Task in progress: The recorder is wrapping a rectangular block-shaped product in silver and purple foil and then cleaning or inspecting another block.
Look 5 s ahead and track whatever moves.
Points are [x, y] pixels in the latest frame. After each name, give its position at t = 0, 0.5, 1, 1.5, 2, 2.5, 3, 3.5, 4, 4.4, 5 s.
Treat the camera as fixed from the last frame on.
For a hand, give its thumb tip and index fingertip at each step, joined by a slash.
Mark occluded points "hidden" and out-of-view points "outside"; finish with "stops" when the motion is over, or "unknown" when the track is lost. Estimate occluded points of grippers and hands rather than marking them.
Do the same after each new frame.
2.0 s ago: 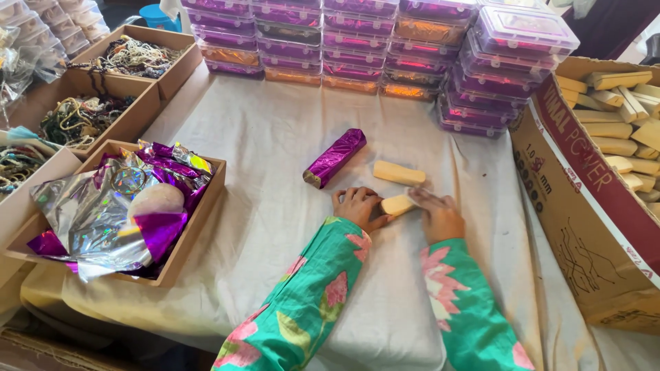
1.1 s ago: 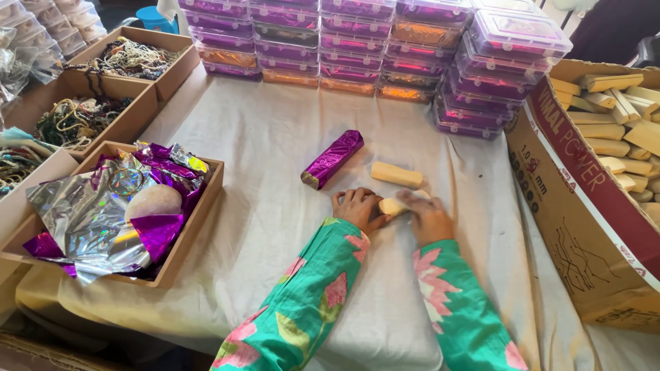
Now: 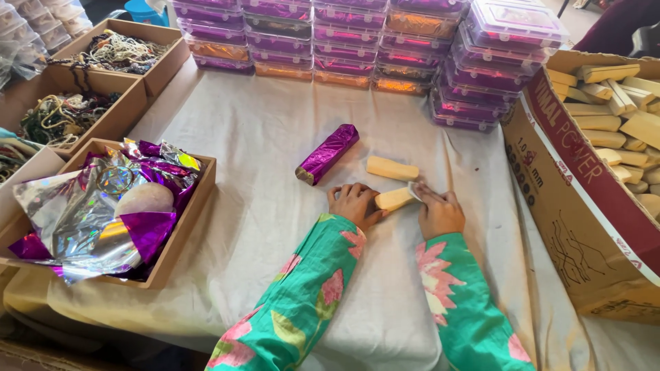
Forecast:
small whitish sandpaper piece: [417, 192] [410, 190] [410, 192] [412, 190] [399, 196] [379, 202] [379, 202] [384, 202] [386, 201] [408, 194] [381, 203]
left hand: [385, 214]/[377, 194] [385, 214]/[376, 196] [384, 215]/[376, 195] [384, 215]/[375, 195] [381, 212]/[375, 190] [378, 216]/[374, 181] [374, 216]/[375, 180] [376, 216]/[375, 178] stops
right hand: [420, 205]/[410, 188] [416, 208]/[403, 185] [416, 206]/[401, 189] [419, 206]/[405, 185] [411, 209]/[397, 192] [395, 217]/[378, 202] [395, 219]/[381, 204] [391, 217]/[377, 202] [393, 216]/[380, 198] [410, 210]/[397, 189] [392, 216]/[380, 204]

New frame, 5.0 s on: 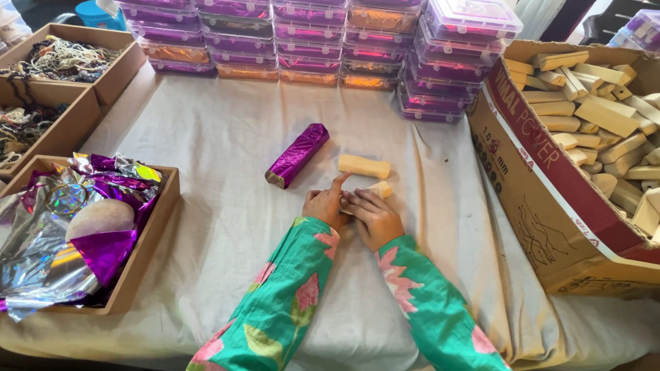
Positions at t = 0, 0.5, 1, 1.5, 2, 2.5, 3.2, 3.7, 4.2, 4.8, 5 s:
small whitish sandpaper piece: [352, 200] [356, 199] [356, 198] [357, 196] [353, 194] [352, 199] [378, 188] [365, 194] [361, 197] [379, 192] [387, 191]
left hand: [347, 214]/[345, 172] [350, 213]/[344, 172] [348, 212]/[344, 171] [353, 214]/[345, 171] [349, 213]/[344, 170] [346, 213]/[342, 170] [352, 208]/[343, 177] [352, 211]/[350, 188] [342, 209]/[343, 182] stops
right hand: [364, 213]/[351, 201] [365, 215]/[351, 201] [366, 213]/[351, 200] [362, 213]/[351, 194] [359, 211]/[348, 192] [362, 215]/[349, 202] [373, 205]/[360, 185] [371, 213]/[355, 192] [367, 214]/[350, 197] [378, 208]/[365, 191] [384, 208]/[370, 188]

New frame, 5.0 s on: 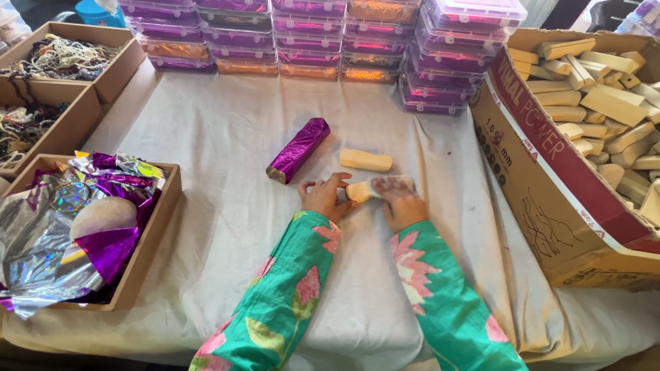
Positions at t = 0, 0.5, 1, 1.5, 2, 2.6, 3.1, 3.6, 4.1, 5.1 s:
small whitish sandpaper piece: [390, 185] [394, 181] [389, 181] [389, 181] [392, 181] [397, 180] [369, 186] [367, 187] [366, 187] [373, 194]
left hand: [353, 205]/[348, 177] [356, 201]/[349, 181] [353, 204]/[349, 181] [354, 204]/[350, 182] [357, 205]/[351, 183] [358, 204]/[351, 185] [352, 204]/[350, 174] [351, 204]/[345, 168] [351, 202]/[344, 163] [362, 213]/[353, 174]
right hand: [387, 203]/[372, 183] [395, 197]/[382, 178] [381, 201]/[367, 178] [395, 194]/[382, 174] [394, 198]/[381, 177] [395, 196]/[382, 176] [378, 204]/[361, 185] [369, 206]/[353, 186] [368, 204]/[352, 186] [370, 211]/[356, 199]

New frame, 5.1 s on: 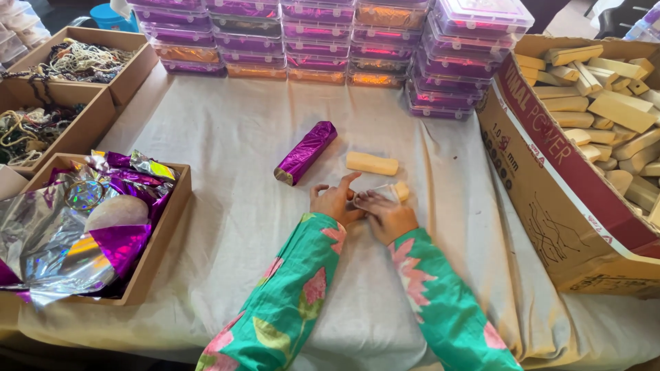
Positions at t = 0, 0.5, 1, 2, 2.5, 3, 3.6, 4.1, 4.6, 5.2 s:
pale wooden block: [385, 196] [385, 197] [383, 193] [382, 192] [381, 193] [382, 193] [378, 194] [378, 192] [374, 192] [373, 188]
small whitish sandpaper piece: [377, 196] [372, 199] [372, 194] [373, 195] [373, 194] [375, 196] [382, 192] [382, 191] [391, 187] [393, 183]
left hand: [366, 214]/[358, 175] [360, 215]/[355, 174] [353, 209]/[349, 177] [357, 208]/[351, 174] [357, 210]/[352, 174] [358, 209]/[354, 187] [360, 202]/[354, 187] stops
right hand: [374, 213]/[361, 200] [374, 216]/[362, 203] [371, 213]/[360, 200] [372, 212]/[360, 196] [372, 213]/[358, 197] [375, 211]/[362, 195] [383, 205]/[370, 191] [380, 205]/[367, 189] [387, 199]/[375, 185] [392, 199]/[379, 180]

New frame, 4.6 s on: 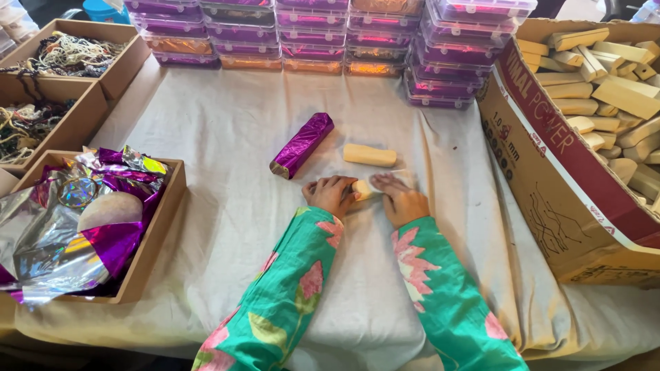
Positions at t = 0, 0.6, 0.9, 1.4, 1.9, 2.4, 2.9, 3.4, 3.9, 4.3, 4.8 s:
pale wooden block: [374, 187] [373, 182] [375, 182] [376, 182] [379, 188] [379, 189] [378, 187] [401, 193] [393, 184] [367, 185] [397, 191]
small whitish sandpaper piece: [392, 181] [394, 177] [386, 182] [390, 179] [393, 176] [394, 182] [398, 172] [419, 166] [399, 207] [386, 205] [403, 180]
left hand: [359, 196]/[355, 180] [359, 194]/[353, 177] [358, 194]/[352, 177] [357, 195]/[353, 177] [360, 204]/[359, 175] [362, 204]/[358, 168] [363, 200]/[356, 171] [390, 215]/[389, 190] [390, 218]/[372, 163] [372, 203]/[350, 151] [388, 209]/[380, 196]
right hand: [388, 194]/[375, 179] [392, 193]/[379, 174] [383, 198]/[369, 178] [386, 195]/[373, 175] [388, 194]/[377, 176] [386, 198]/[375, 180] [405, 182]/[397, 167] [419, 169]/[427, 148] [404, 175]/[397, 163] [382, 183]/[374, 176] [416, 172]/[405, 165]

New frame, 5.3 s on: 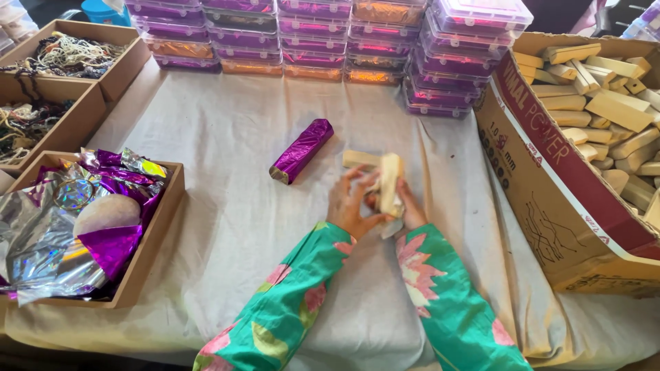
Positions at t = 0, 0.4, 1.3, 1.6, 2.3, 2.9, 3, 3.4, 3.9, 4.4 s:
pale wooden block: [391, 184] [367, 180] [409, 206] [372, 178] [400, 205] [370, 181] [361, 194] [389, 198] [387, 208] [378, 193]
small whitish sandpaper piece: [392, 215] [388, 204] [414, 171] [385, 219] [399, 179] [383, 217] [377, 206] [414, 189] [414, 186] [357, 203]
left hand: [389, 223]/[378, 172] [375, 206]/[348, 155] [394, 233]/[395, 198] [379, 212]/[350, 156] [392, 227]/[387, 206] [379, 217]/[357, 160] [375, 215]/[348, 158] [375, 208]/[377, 185] [370, 212]/[365, 197] [360, 214]/[350, 171]
right hand: [404, 179]/[381, 177] [387, 184]/[374, 178] [430, 173]/[409, 170] [386, 187]/[382, 167] [415, 177]/[406, 166] [380, 191]/[373, 177] [372, 194]/[365, 184] [414, 175]/[408, 178] [425, 173]/[415, 170] [366, 211]/[360, 198]

